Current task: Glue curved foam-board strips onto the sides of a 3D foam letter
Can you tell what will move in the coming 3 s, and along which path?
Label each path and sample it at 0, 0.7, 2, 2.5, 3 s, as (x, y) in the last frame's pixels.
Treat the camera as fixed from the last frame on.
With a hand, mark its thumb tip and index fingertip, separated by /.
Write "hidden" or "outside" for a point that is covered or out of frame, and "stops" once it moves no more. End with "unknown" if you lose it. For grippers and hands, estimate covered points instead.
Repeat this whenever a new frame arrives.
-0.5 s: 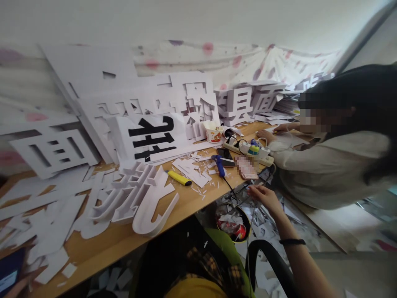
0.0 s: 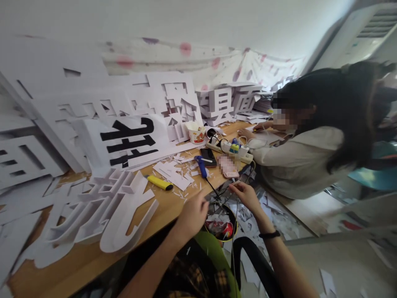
white charging cable: (226, 185) (236, 185) (239, 209) (271, 220) (321, 237)
right hand: (229, 185)/(230, 188) (244, 184)/(239, 182) unknown

